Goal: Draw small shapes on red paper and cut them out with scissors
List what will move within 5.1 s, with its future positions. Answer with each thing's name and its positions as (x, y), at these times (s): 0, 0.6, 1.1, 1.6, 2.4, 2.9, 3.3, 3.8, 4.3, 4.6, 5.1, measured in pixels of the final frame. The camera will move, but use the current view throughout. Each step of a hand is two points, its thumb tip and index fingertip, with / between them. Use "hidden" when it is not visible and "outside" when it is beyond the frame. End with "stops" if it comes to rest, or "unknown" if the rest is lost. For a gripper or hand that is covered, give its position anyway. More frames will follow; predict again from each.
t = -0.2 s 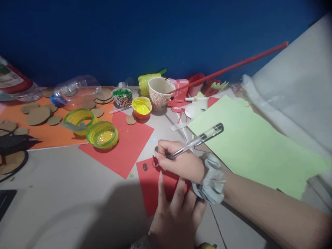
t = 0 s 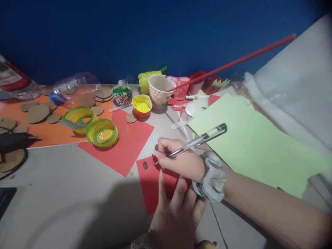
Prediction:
left hand: (212, 232)/(204, 194) (212, 234)/(204, 196) (211, 233)/(202, 196) (214, 234)/(205, 194) (214, 235)/(205, 194) (211, 235)/(207, 194) (210, 236)/(205, 193) (220, 240)/(204, 197) (221, 238)/(205, 197) stops

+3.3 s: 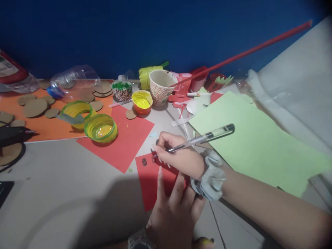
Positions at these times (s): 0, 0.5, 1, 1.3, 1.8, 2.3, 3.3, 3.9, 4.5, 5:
left hand: (207, 232)/(204, 191) (218, 236)/(203, 194) (218, 234)/(204, 194) (218, 232)/(204, 193) (219, 233)/(203, 194) (220, 236)/(204, 193) (213, 233)/(203, 191) (212, 229)/(204, 191) (207, 217)/(203, 191) (206, 217)/(202, 192)

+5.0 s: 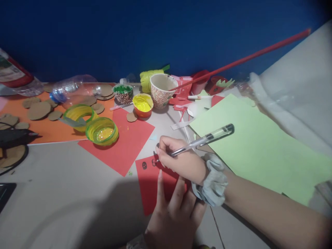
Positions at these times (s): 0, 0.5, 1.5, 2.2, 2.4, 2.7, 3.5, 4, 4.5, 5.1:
left hand: (207, 223)/(203, 197) (215, 234)/(202, 198) (215, 241)/(202, 199) (215, 242)/(202, 199) (215, 242)/(202, 199) (215, 241)/(205, 199) (211, 239)/(205, 198) (216, 240)/(204, 197) (203, 214)/(207, 194) (203, 209)/(206, 194)

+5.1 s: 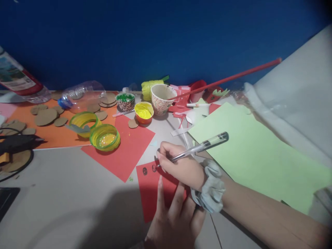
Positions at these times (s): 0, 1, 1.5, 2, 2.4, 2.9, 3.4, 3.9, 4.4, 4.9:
left hand: (203, 216)/(206, 200) (202, 218)/(206, 200) (202, 222)/(205, 201) (206, 230)/(203, 202) (216, 247)/(200, 207) (204, 227)/(203, 204) (216, 248)/(203, 204) (201, 219)/(205, 202) (202, 214)/(208, 199) (200, 216)/(206, 200)

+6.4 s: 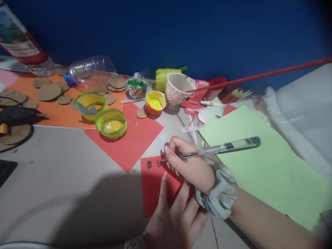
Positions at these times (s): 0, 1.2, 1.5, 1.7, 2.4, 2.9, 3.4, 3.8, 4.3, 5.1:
left hand: (198, 219)/(207, 205) (202, 216)/(208, 202) (204, 222)/(209, 203) (206, 228)/(210, 204) (206, 221)/(211, 202) (202, 220)/(208, 204) (203, 222)/(206, 206) (202, 225)/(205, 206) (212, 239)/(207, 205) (205, 222)/(208, 203)

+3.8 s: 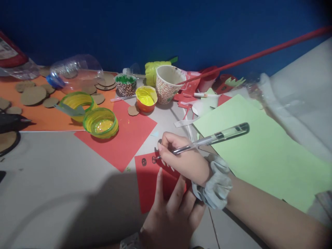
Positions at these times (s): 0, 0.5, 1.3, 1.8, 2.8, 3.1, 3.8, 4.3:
left hand: (200, 216)/(202, 198) (209, 229)/(205, 196) (203, 214)/(205, 195) (207, 217)/(204, 196) (199, 214)/(203, 198) (199, 212)/(203, 197) (201, 214)/(203, 197) (200, 215)/(202, 198)

